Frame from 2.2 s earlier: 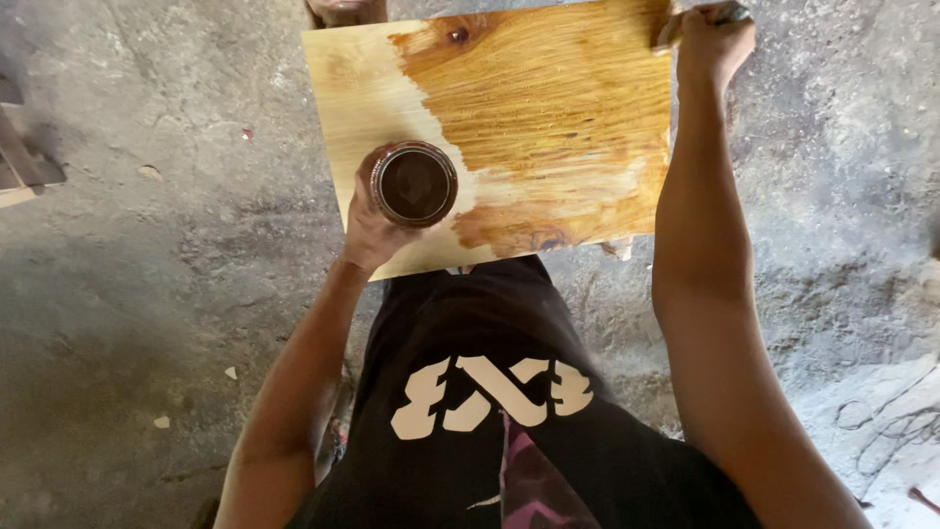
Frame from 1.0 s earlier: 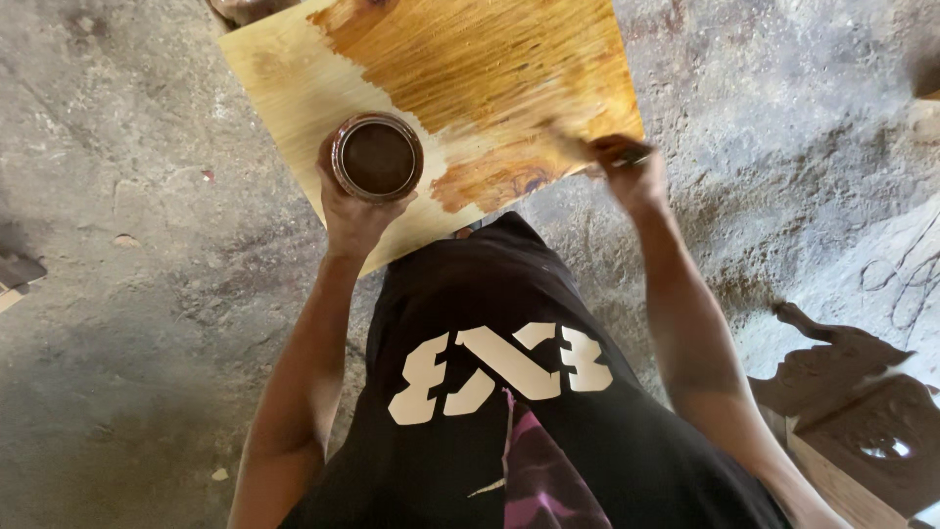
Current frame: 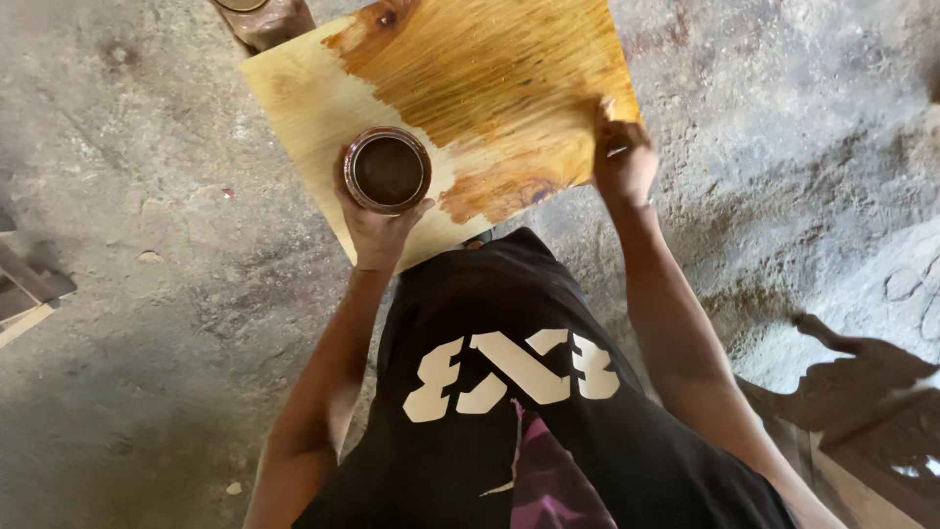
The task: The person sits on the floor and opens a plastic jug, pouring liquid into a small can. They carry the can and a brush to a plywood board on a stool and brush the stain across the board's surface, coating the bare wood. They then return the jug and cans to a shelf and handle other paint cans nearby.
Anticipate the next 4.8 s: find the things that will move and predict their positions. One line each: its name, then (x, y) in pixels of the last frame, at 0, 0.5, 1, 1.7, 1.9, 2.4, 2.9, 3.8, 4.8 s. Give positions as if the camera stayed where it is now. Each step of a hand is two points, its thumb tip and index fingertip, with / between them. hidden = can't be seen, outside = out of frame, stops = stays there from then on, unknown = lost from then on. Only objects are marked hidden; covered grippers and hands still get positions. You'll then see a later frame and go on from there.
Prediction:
small orange stain can: (386, 172) (392, 161) (399, 155) (304, 234) (262, 322) (274, 418) (268, 439) (259, 438) (265, 408)
paintbrush with yellow handle: (611, 128) (442, 156) (445, 148) (442, 169) (372, 142) (348, 144) (318, 129) (341, 35) (425, 63)
left hand: (436, 204)/(342, 153) (438, 180)/(354, 144) (439, 176)/(353, 141) (355, 250)/(255, 232) (318, 310)/(214, 334) (326, 393)/(234, 444) (322, 412)/(228, 466) (314, 409)/(213, 459) (323, 390)/(225, 434)
right hand: (595, 138)/(595, 139) (435, 156)/(439, 146) (440, 146)/(443, 139) (439, 169)/(449, 168) (377, 142)/(376, 142) (361, 163)/(355, 162) (326, 140)/(321, 144) (312, 30)/(329, 29) (404, 60)/(413, 70)

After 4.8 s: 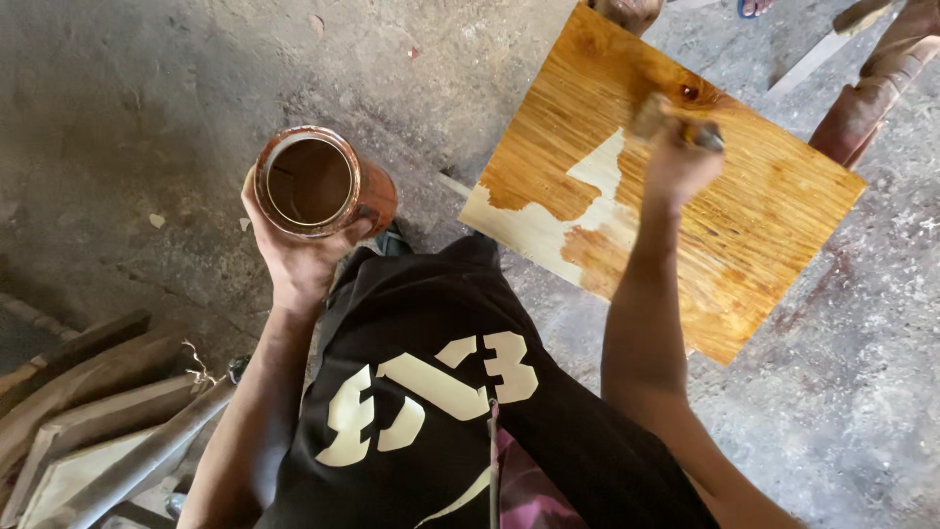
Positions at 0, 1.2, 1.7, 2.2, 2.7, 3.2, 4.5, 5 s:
small orange stain can: (319, 185) (291, 47) (302, 43) (331, 86) (367, 126) (406, 136) (426, 122) (412, 97)
paintbrush with yellow handle: (677, 125) (547, 235) (487, 218) (475, 243) (512, 247) (557, 263) (539, 314) (526, 286)
left hand: (368, 225)/(273, 165) (309, 114)/outside (317, 110)/outside (339, 145)/(320, 35) (367, 180)/(363, 68) (400, 186)/(415, 86) (415, 176)/(433, 64) (396, 157)/(415, 45)
right hand: (668, 106)/(664, 118) (554, 241)/(548, 240) (487, 226)/(487, 224) (479, 253)/(484, 247) (516, 262)/(505, 260) (546, 265)/(547, 259) (530, 313)/(544, 308) (517, 284)/(530, 280)

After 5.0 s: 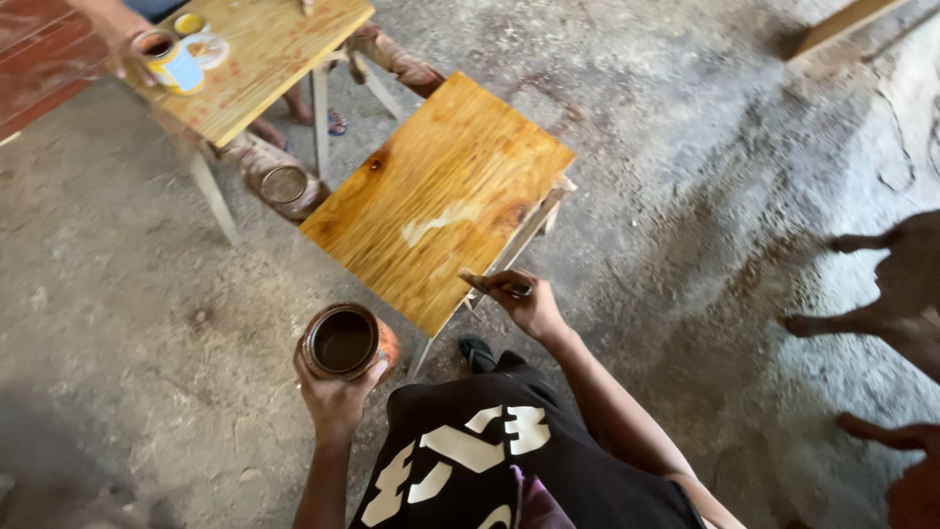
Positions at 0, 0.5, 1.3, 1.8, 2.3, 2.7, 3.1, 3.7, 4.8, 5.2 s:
small orange stain can: (347, 341) (376, 307) (400, 297) (339, 332) (315, 361) (326, 341) (318, 340) (330, 322) (363, 295) (362, 302)
paintbrush with yellow handle: (493, 285) (529, 289) (552, 298) (481, 286) (510, 181) (413, 253) (401, 255) (391, 260) (498, 213) (423, 249)
left hand: (384, 361)/(315, 331) (401, 334)/(344, 283) (426, 322)/(372, 269) (378, 351)/(300, 325) (361, 368)/(277, 363) (372, 347)/(291, 343) (368, 341)/(279, 344) (379, 326)/(291, 328) (408, 304)/(332, 289) (407, 311)/(327, 298)
right hand: (491, 291)/(490, 282) (526, 295)/(530, 287) (551, 304)/(553, 296) (475, 286)/(476, 280) (502, 169)/(506, 179) (410, 259)/(421, 261) (404, 264)/(393, 244) (383, 255)/(388, 252) (514, 194)/(502, 208) (430, 238)/(432, 241)

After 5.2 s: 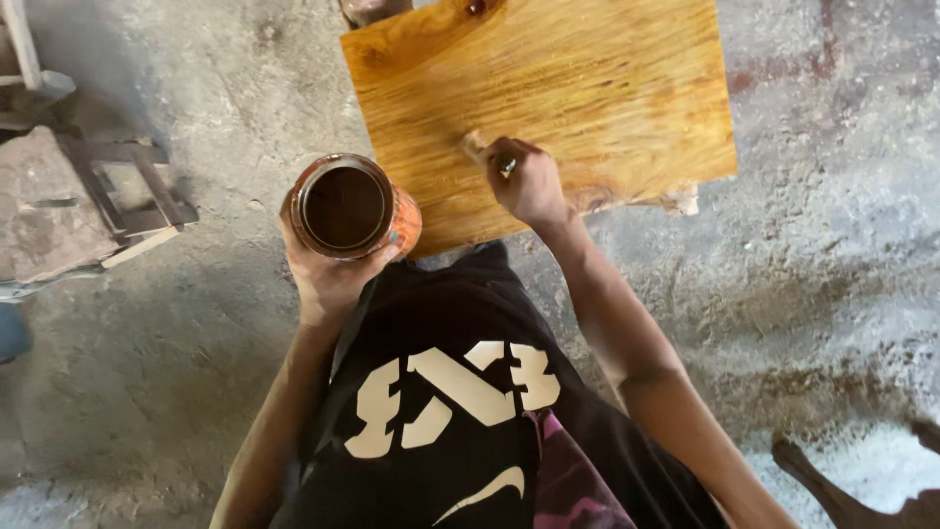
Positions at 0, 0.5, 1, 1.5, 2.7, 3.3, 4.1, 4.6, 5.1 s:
small orange stain can: (351, 209) (309, 239) (298, 236) (279, 243) (46, 221) outside outside outside outside
paintbrush with yellow handle: (489, 154) outside hidden hidden (396, 110) outside outside outside outside
left hand: (398, 245)/(311, 184) (364, 269)/(265, 218) (353, 260)/(246, 222) (334, 268)/(234, 224) (88, 232)/(8, 213) outside outside outside outside
right hand: (506, 147)/(507, 151) outside outside (581, 56)/(557, 59) (372, 115)/(373, 108) (432, 16)/outside outside outside outside

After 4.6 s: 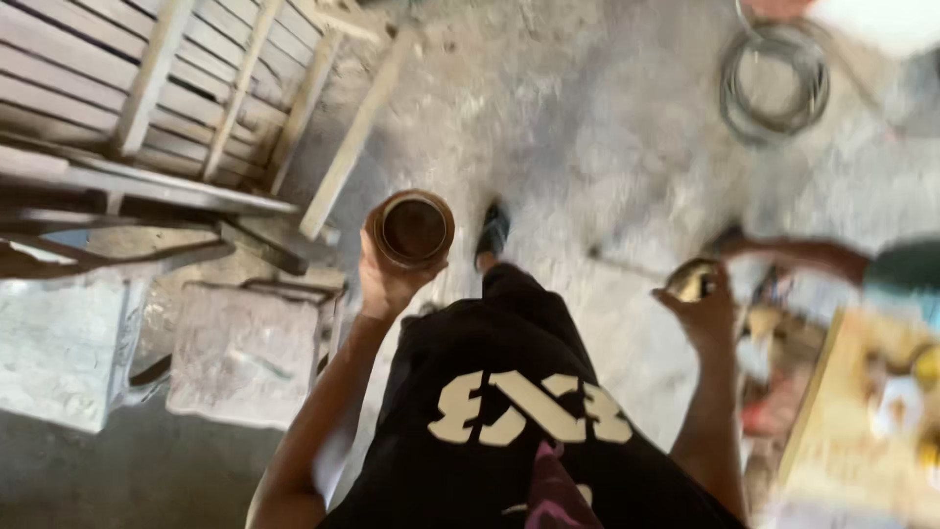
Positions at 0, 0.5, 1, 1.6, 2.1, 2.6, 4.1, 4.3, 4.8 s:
small orange stain can: (413, 231) (471, 71) outside outside outside stops
paintbrush with yellow handle: (708, 284) (612, 40) outside outside outside outside stops
round metal can lid: (692, 282) (551, 22) outside outside stops
left hand: (447, 261)/(387, 208) (499, 99)/(437, 30) outside outside unknown
right hand: (655, 295)/(712, 262) (537, 75)/outside outside (479, 19)/outside (452, 13)/outside (522, 9)/outside outside outside outside

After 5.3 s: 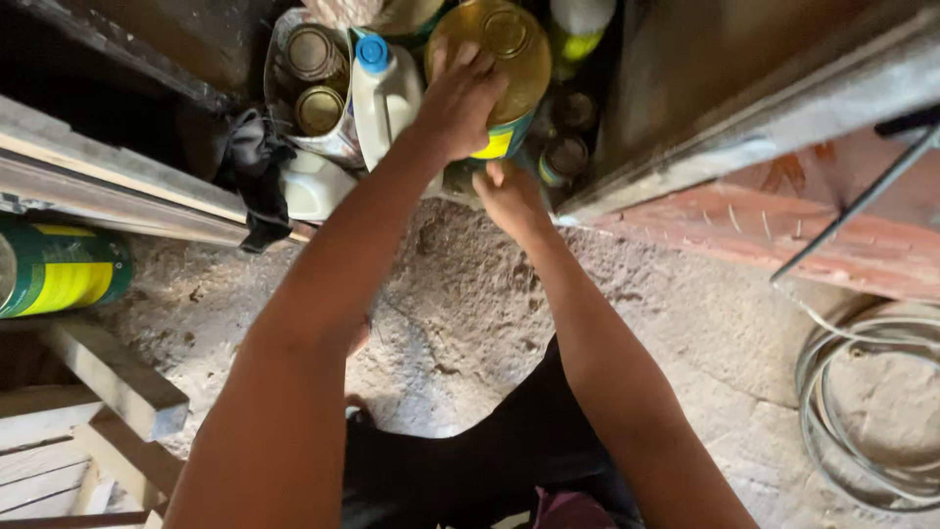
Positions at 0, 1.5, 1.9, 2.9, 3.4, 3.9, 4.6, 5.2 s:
paintbrush with yellow handle: (311, 338) (311, 338) (311, 338) (311, 338) (311, 338) (292, 314) (266, 281) (235, 311)
white plastic jug with blue cap: (385, 106) (385, 102) (388, 111) (359, 128) (301, 209) stops
left hand: (475, 124)/(498, 81) (420, 166)/(374, 116) (407, 169)/(371, 143) (347, 167)/(329, 154) unknown
right hand: (480, 170)/(491, 170) (467, 132)/(475, 105) (486, 122)/(490, 128) (383, 60)/(345, 21) (316, 273)/(325, 259) (327, 352)/(305, 327) (323, 301)/(298, 259) outside/(299, 477)

